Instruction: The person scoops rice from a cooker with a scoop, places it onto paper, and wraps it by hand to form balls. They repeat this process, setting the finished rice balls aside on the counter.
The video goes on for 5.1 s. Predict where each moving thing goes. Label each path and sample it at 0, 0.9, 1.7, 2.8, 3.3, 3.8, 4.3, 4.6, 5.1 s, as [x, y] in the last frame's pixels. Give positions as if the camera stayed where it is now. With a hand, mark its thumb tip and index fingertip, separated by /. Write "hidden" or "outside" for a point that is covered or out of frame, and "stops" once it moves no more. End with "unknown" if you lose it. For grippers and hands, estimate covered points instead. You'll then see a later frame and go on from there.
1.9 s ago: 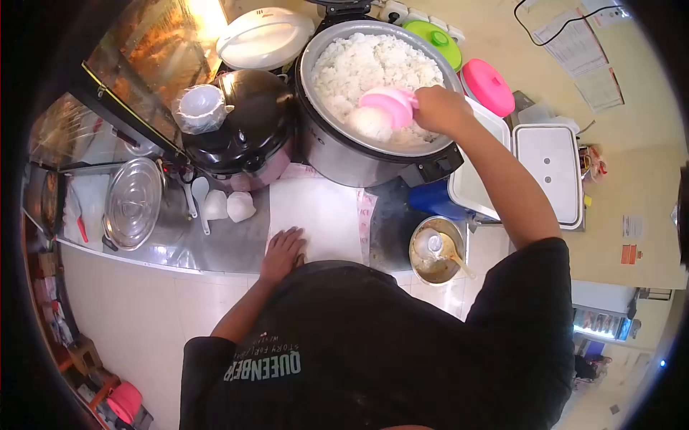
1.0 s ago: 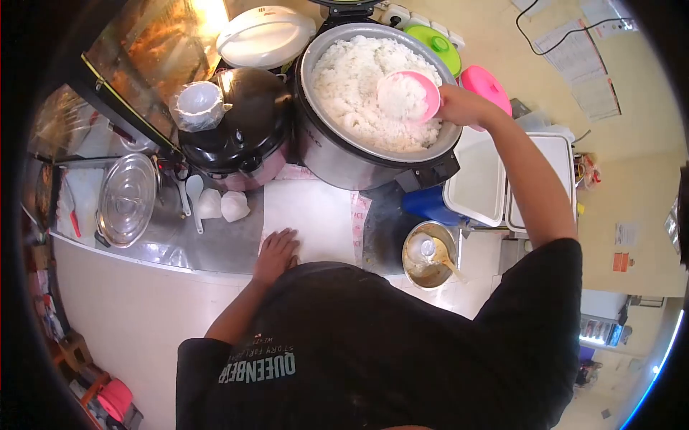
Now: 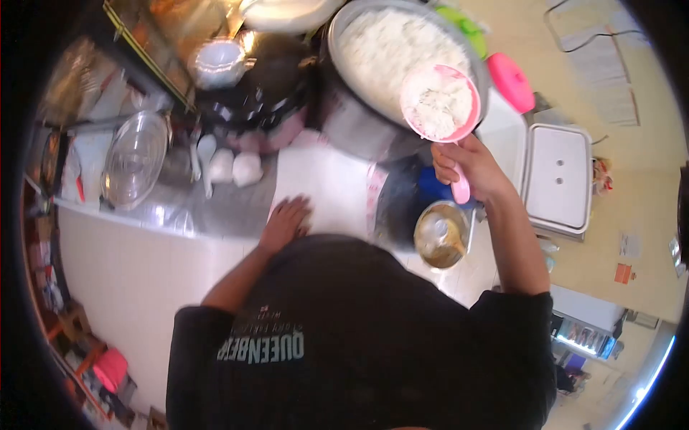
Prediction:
pink rice scoop: [442, 109] [365, 181] [401, 187] stops
white paper rice wrapper: [325, 189] [325, 189] [322, 200] [321, 200] [323, 202] [320, 213] [326, 217] [330, 218] [319, 223]
portion of white rice: [439, 105] [319, 201] [319, 201] hidden hidden hidden hidden hidden hidden
left hand: [306, 227]/[309, 210] [299, 236]/[297, 217] [300, 232]/[301, 222] [289, 208]/[283, 218] [300, 191]/[314, 165] [280, 213]/[282, 207] [329, 214]/[337, 181] [321, 230]/[326, 204] [304, 244]/[308, 224]
right hand: [438, 144]/[437, 147] [368, 210]/[391, 187] [358, 224]/[359, 218] [361, 223]/[365, 223] [350, 196]/[350, 180] [363, 223]/[363, 220] [369, 227]/[370, 222] [374, 231]/[373, 226] [336, 244]/[335, 225]

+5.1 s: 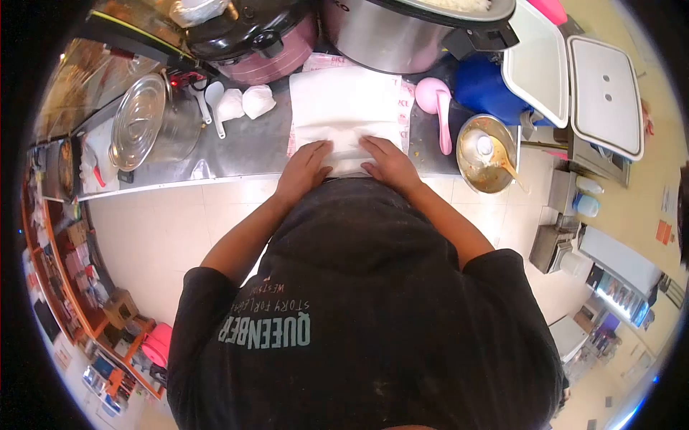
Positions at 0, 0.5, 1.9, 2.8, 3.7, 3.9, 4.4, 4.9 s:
pink rice scoop: [435, 100] [435, 100] [435, 100] [435, 100] outside outside [422, 13] [424, 31]
white paper rice wrapper: [344, 145] [343, 135] [344, 135] [261, 130] stops
left hand: [328, 169]/[330, 144] [319, 142]/[318, 138] [334, 146]/[334, 126] [256, 144]/[248, 124] [339, 139]/[339, 116] [338, 138]/[339, 116] [337, 138]/[338, 115] [334, 148]/[331, 122]
right hand: [365, 164]/[361, 142] [366, 142]/[369, 129] [354, 160]/[357, 128] [349, 117]/[365, 95] outside outside [450, 8]/[441, 4] [430, 63]/[422, 59]

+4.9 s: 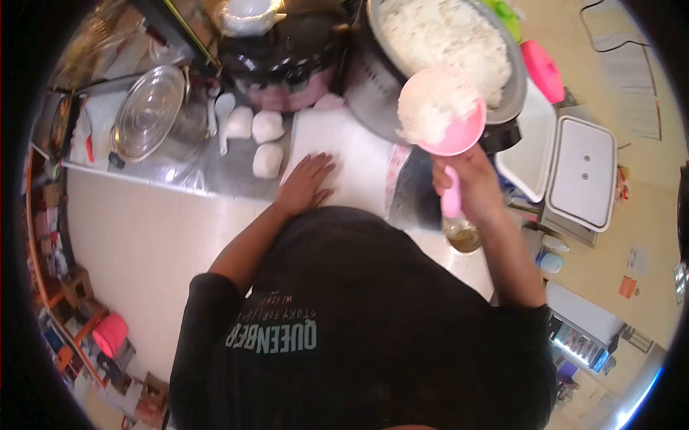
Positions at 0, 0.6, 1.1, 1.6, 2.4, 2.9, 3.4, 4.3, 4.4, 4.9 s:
pink rice scoop: [444, 116] [331, 165] [420, 177] stops
white paper rice wrapper: [342, 159] [342, 159] [342, 159] [338, 172] [338, 173] [339, 168] [341, 174] [345, 193] [346, 196] [336, 193]
portion of white rice: [436, 103] [367, 145] [336, 167] [336, 167] hidden hidden hidden hidden hidden hidden
left hand: [330, 191]/[333, 166] [316, 203]/[311, 177] [313, 195]/[311, 190] [312, 199]/[312, 188] [299, 173]/[290, 189] [311, 156]/[315, 138] [308, 170]/[314, 162] [331, 206]/[348, 182] [329, 212]/[345, 192] [315, 201]/[315, 192]
right hand: [442, 149]/[435, 142] [337, 193]/[348, 158] [411, 196]/[438, 175] [375, 200]/[374, 190] [371, 190]/[379, 204] [369, 166]/[376, 142] [380, 190]/[381, 185] [388, 204]/[386, 195] [390, 207]/[388, 195] [354, 210]/[357, 199]

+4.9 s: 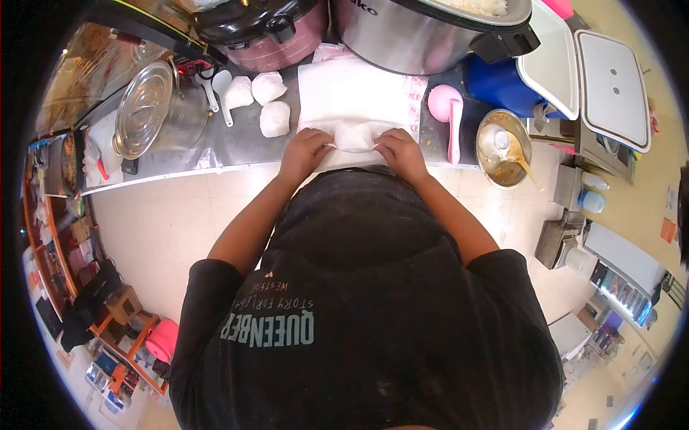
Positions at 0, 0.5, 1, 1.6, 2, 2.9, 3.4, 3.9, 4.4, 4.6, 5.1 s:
pink rice scoop: [447, 107] [447, 107] [447, 107] [447, 107] [447, 107] [443, 103] [451, 116] outside outside outside [429, 8]
white paper rice wrapper: [354, 137] [354, 129] [354, 139] [353, 138] [343, 119] [252, 120] stops
left hand: [332, 149]/[330, 140] [336, 124]/[345, 113] [332, 139]/[335, 131] [335, 143]/[336, 128] [334, 143]/[324, 112] [242, 141]/[243, 111] [346, 140]/[356, 121] stops
right hand: [377, 151]/[377, 139] [374, 135]/[366, 119] [375, 144]/[374, 136] [372, 162]/[371, 136] [337, 128]/[343, 107] [421, 121]/[434, 101] [461, 135]/[473, 103] outside outside outside [448, 34]/[436, 32]

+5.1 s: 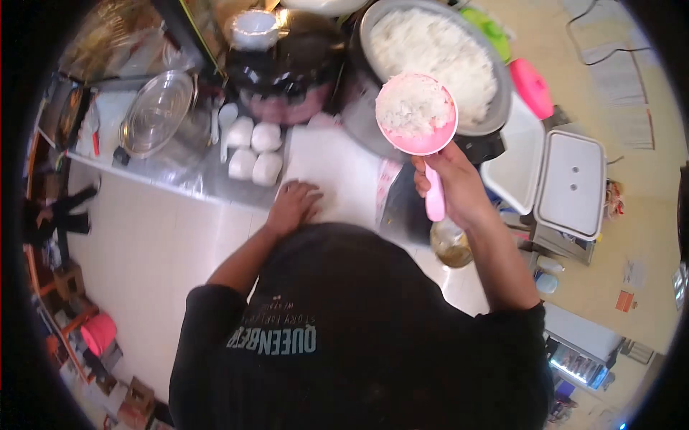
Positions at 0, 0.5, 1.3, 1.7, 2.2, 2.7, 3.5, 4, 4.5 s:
pink rice scoop: [418, 118] [321, 180] [417, 185] stops
white paper rice wrapper: [336, 175] [336, 175] [336, 175] [327, 184] [327, 185] [328, 190] [334, 192] [339, 185] [338, 198]
portion of white rice: [415, 106] [365, 145] [323, 181] [323, 181] [323, 181] hidden hidden hidden hidden
left hand: [316, 211]/[320, 194] [306, 220]/[312, 206] [304, 214]/[302, 209] [303, 204]/[302, 200] [290, 210]/[295, 205] [290, 186]/[285, 193] [304, 180]/[293, 185] [319, 163]/[331, 150] [290, 183]/[293, 178]
right hand: [424, 149]/[416, 144] [331, 207]/[334, 175] [355, 229]/[356, 210] [355, 215]/[357, 211] [363, 215]/[363, 208] [363, 199]/[367, 200] [373, 209]/[378, 205] [366, 186]/[374, 174] [373, 215]/[375, 210]

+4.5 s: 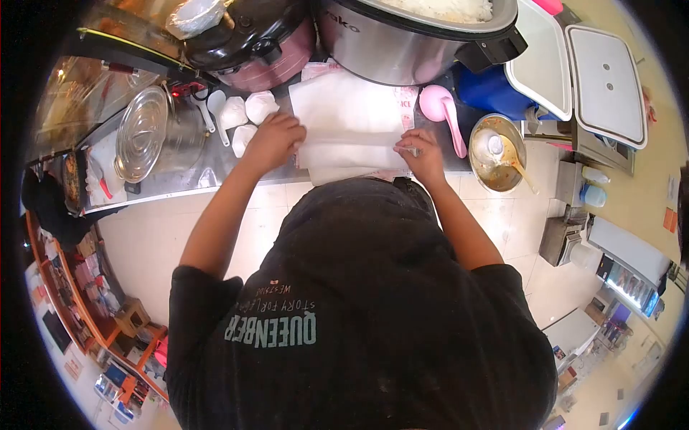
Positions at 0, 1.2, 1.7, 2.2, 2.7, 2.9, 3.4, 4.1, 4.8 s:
pink rice scoop: [439, 106] [439, 106] [439, 106] [439, 106] [439, 106] [439, 106] [439, 106] [429, 105] outside
white paper rice wrapper: [352, 142] [350, 145] [349, 140] [348, 146] [347, 145] [350, 133] [305, 169] [278, 168] [278, 164]
left hand: [297, 142]/[299, 136] [327, 157]/[326, 151] [330, 137]/[337, 128] [326, 154]/[328, 144] [332, 149]/[336, 132] [341, 148]/[338, 129] [294, 179]/[301, 156] [282, 188]/[272, 160] [348, 153]/[345, 131]
right hand: [399, 150]/[400, 144] [372, 157]/[376, 153] [369, 145]/[362, 132] [370, 154]/[366, 144] [361, 166]/[361, 137] [345, 152]/[359, 117] [299, 178]/[296, 159] [438, 129]/[447, 99] outside

